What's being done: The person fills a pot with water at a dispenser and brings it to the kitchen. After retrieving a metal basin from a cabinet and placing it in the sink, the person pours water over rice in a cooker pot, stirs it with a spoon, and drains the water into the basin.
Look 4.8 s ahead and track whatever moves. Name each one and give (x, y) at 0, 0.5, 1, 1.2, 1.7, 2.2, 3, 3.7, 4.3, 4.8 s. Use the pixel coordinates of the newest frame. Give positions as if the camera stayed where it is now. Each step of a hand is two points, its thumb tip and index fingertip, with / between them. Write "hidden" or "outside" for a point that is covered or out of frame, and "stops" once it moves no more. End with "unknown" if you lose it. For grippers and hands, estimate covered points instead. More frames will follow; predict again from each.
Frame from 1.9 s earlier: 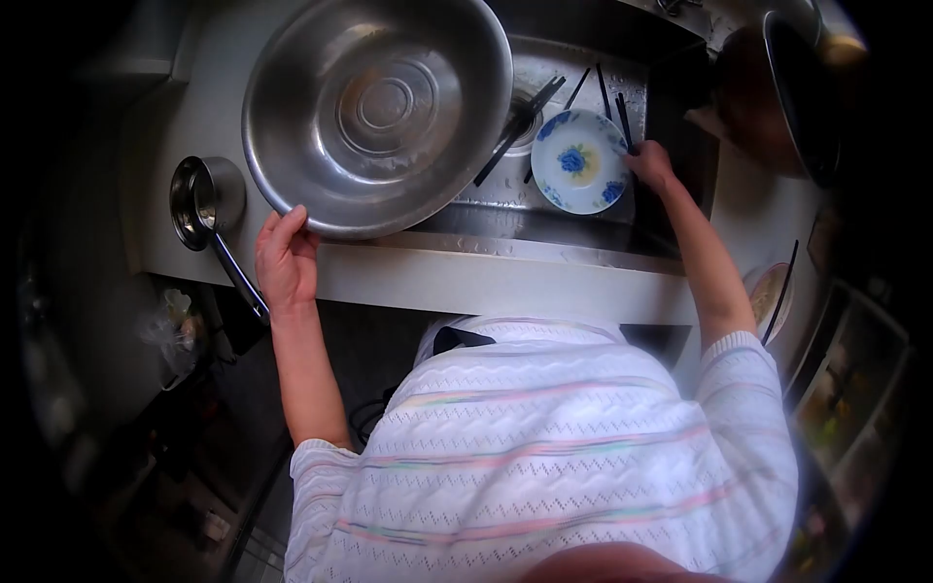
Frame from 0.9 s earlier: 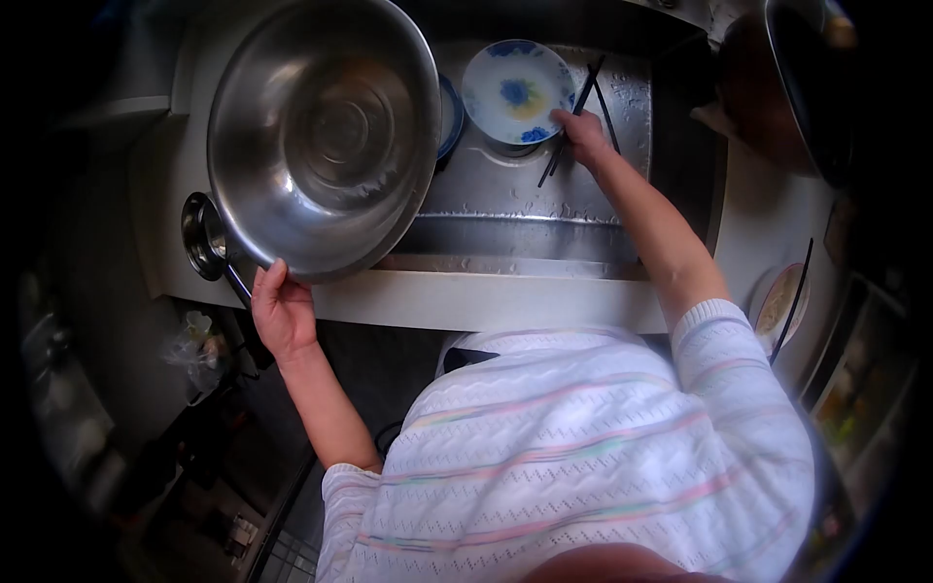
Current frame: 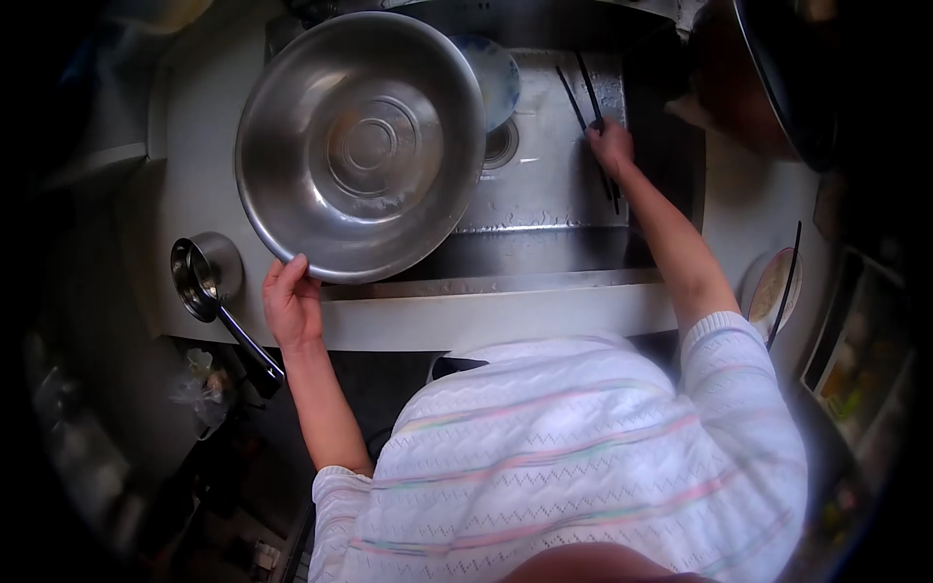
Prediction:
stainless steel basin: (360, 147) (454, 151) (553, 150) (550, 154) (541, 145) stops
blue-rimmed bowl: (330, 156) (330, 156) (330, 156) (330, 156) (334, 162) (355, 178) (378, 198) stops
bunch of black chopsticks: (598, 128) (604, 118) (652, 148) (632, 151) (543, 136) (548, 128) (555, 131) (546, 133) (545, 138) (439, 162)
bunch of black chopsticks: (456, 139) (456, 139) (456, 139) (456, 139) (456, 139) hidden hidden (363, 118) (325, 108) (313, 164)
left hand: (295, 257)/(295, 247) (371, 218)/(374, 211) (493, 176)/(495, 175) (490, 179)/(488, 184) (379, 117)/(379, 100) (384, 131)/(383, 130) (410, 123)/(386, 112) (369, 114)/(361, 115) (328, 94)/(331, 98) (326, 146)/(327, 154)
right hand: (579, 129)/(584, 125) (602, 132)/(611, 133) (631, 160)/(639, 163) (612, 173)/(618, 176) (533, 157)/(540, 159) (537, 148)/(543, 148) (550, 155)/(556, 157) (538, 158)/(546, 159) (538, 160)/(543, 158) (418, 183)/(422, 175)

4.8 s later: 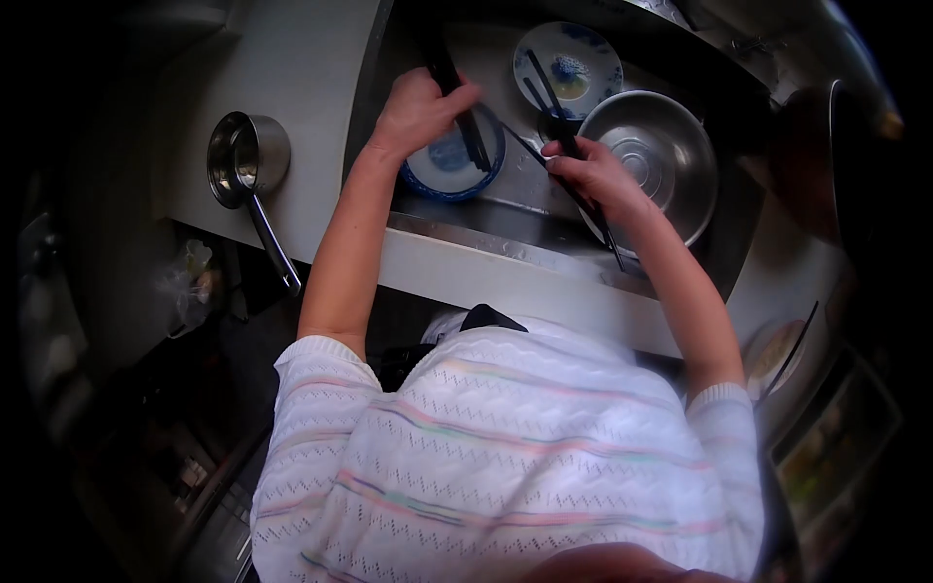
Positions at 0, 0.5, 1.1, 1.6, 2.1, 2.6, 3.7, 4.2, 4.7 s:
stainless steel basin: (647, 169) (647, 169) (647, 169) (647, 169) (647, 169) (647, 169) (610, 132) (601, 130) (601, 130)
white bowl with blue flowers: (567, 70) (567, 70) (567, 70) (568, 70) (509, 63) (503, 92) stops
bunch of black chopsticks: (571, 153) (500, 129) (454, 119) (439, 126) (435, 129) (433, 142) stops
bunch of black chopsticks: (456, 102) (440, 124) (441, 111) (437, 126) (433, 127) (430, 114) hidden hidden hidden
left hand: (479, 91)/(470, 98) (453, 133)/(460, 119) (453, 92)/(439, 87) (433, 106)/(415, 87) (417, 116)/(405, 91) (505, 118)/(496, 94) (630, 58)/(625, 36) unknown
right hand: (549, 164)/(550, 157) (468, 122)/(458, 127) (430, 120)/(444, 113) (608, 58)/(621, 55) (561, 59)/(565, 65) (674, 149)/(670, 143) (873, 248)/(870, 241) unknown

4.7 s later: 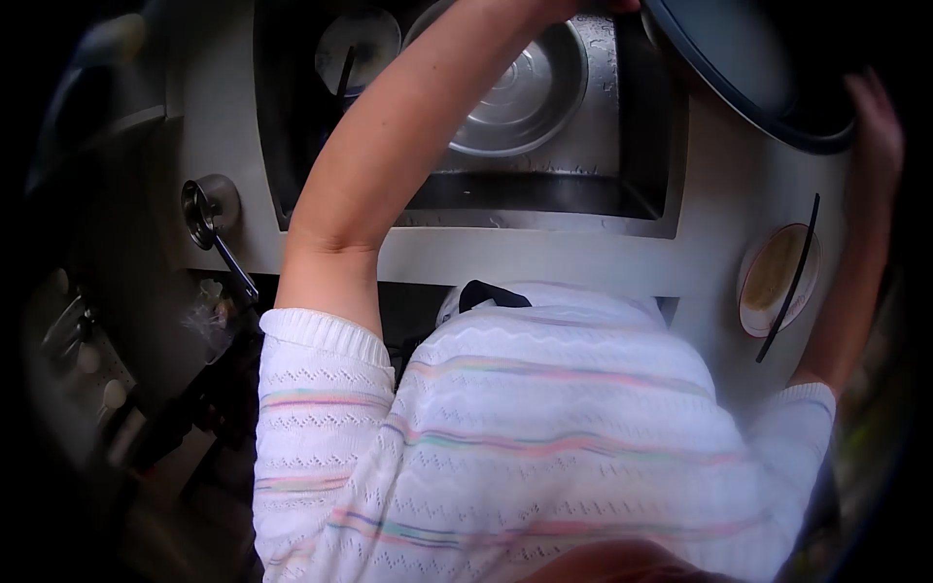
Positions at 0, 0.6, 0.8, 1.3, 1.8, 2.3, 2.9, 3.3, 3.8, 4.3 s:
dark rice cooker pot: hidden (695, 114) (682, 108) (667, 101) (664, 97) (674, 94) (672, 93) (666, 94) (662, 99) (671, 123)

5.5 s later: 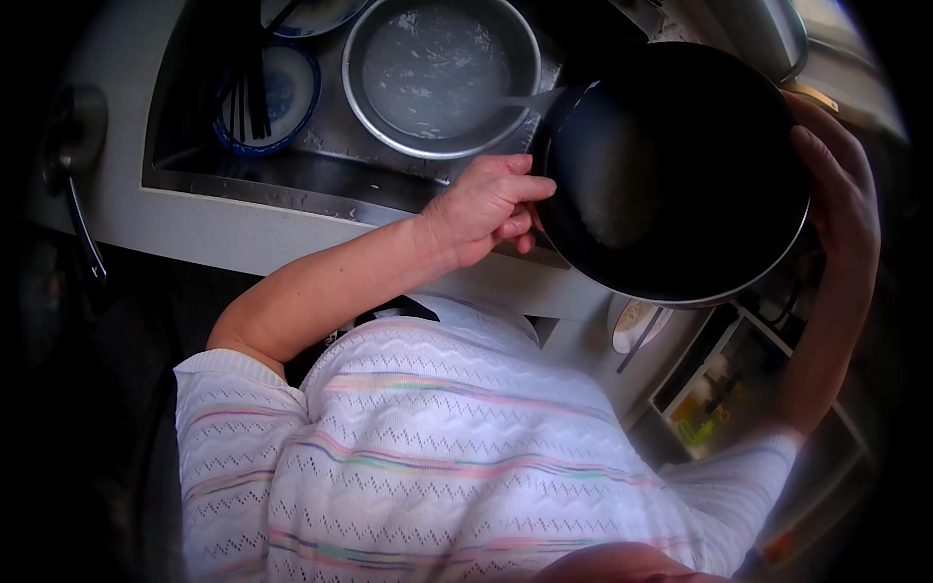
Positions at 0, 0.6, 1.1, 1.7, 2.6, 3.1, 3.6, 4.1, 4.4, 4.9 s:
dark rice cooker pot: (672, 173) (672, 160) (670, 157) (661, 150) (656, 135) (617, 98) (736, 137) (707, 116) (695, 111) (708, 109)
left hand: (552, 188)/(553, 190) (549, 176)/(554, 178) (548, 181)/(553, 181) (542, 179)/(542, 180) (537, 172)/(534, 173) (518, 45)/(527, 8) (729, 91)/(732, 76) outside unknown
right hand: (797, 124)/(779, 99) (797, 103)/(776, 80) (793, 94)/(769, 73) (779, 72)/(758, 54) (773, 59)/(750, 40) (702, 165)/(693, 130) (764, 190)/(766, 173) (752, 177)/(753, 165) (743, 177)/(744, 167) (747, 176)/(745, 168)

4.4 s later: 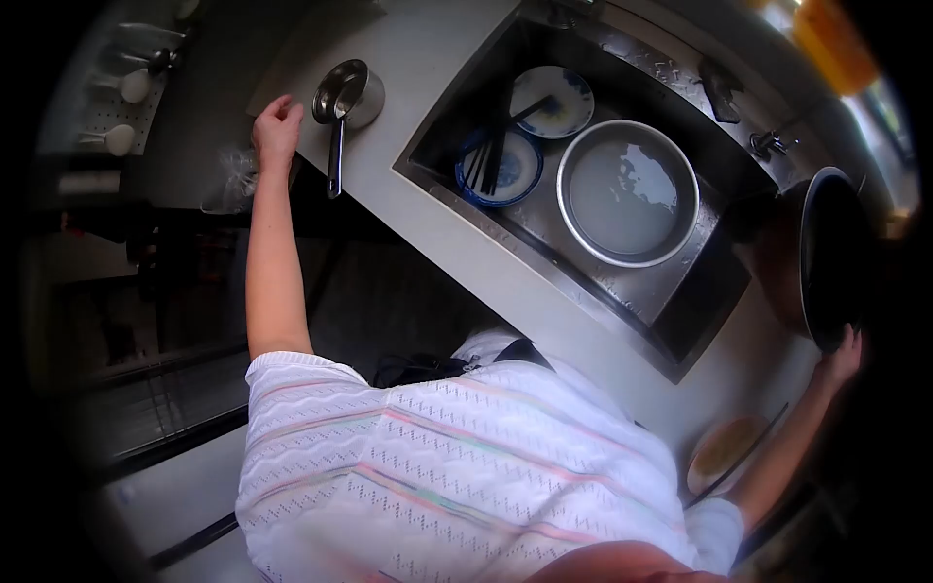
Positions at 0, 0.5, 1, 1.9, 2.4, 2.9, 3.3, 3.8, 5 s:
dark rice cooker pot: (816, 259) (825, 255) (821, 247) (816, 236) (815, 235) (815, 233) (814, 234) (821, 244) (821, 253)
small long-handled steel pot: (348, 95) (351, 94) (438, 65) (829, 135) (835, 135) (836, 134) (821, 121) (507, 53) (369, 103)
left hand: (307, 100)/(298, 97) (347, 146)/(357, 140) (394, 149)/(416, 137) (834, 237)/(823, 220) (840, 241)/(828, 221) (836, 250)/(822, 216) (813, 223)/(810, 216) (439, 160)/(470, 147) (131, 143)/(129, 141)
right hand: (848, 325)/(851, 316) (850, 320)/(850, 314) (856, 319)/(850, 311) (855, 319)/(844, 320) (854, 320)/(844, 318) (854, 319)/(844, 316) (855, 318)/(846, 314) (857, 330)/(846, 326) (585, 158)/(583, 157)

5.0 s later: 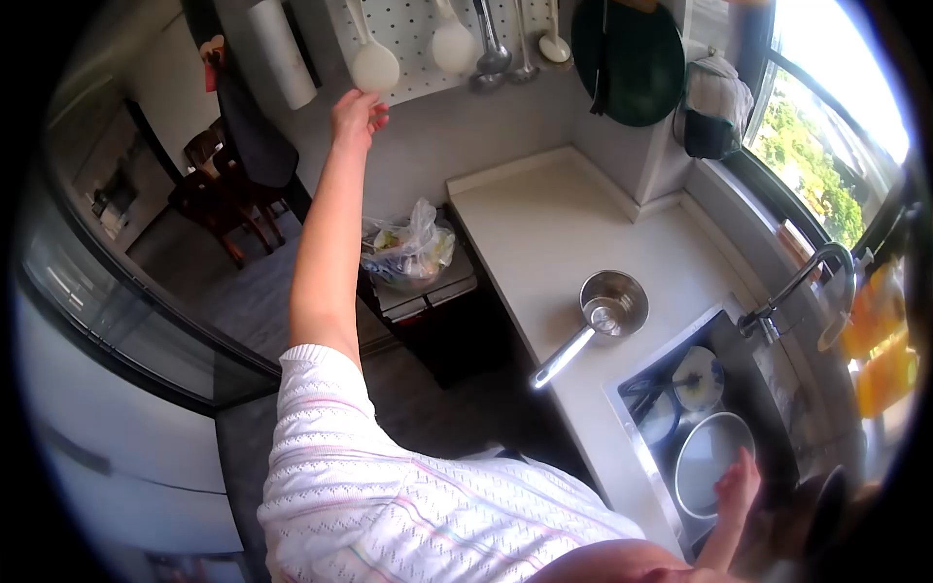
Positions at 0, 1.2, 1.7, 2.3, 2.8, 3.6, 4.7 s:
white rice paddle spoon: (370, 55) (829, 537) (808, 514) (826, 505) (807, 523) (804, 523) (802, 534)
left hand: (377, 94)/(369, 88) (807, 503)/(819, 487) (823, 493)/(821, 492) stops

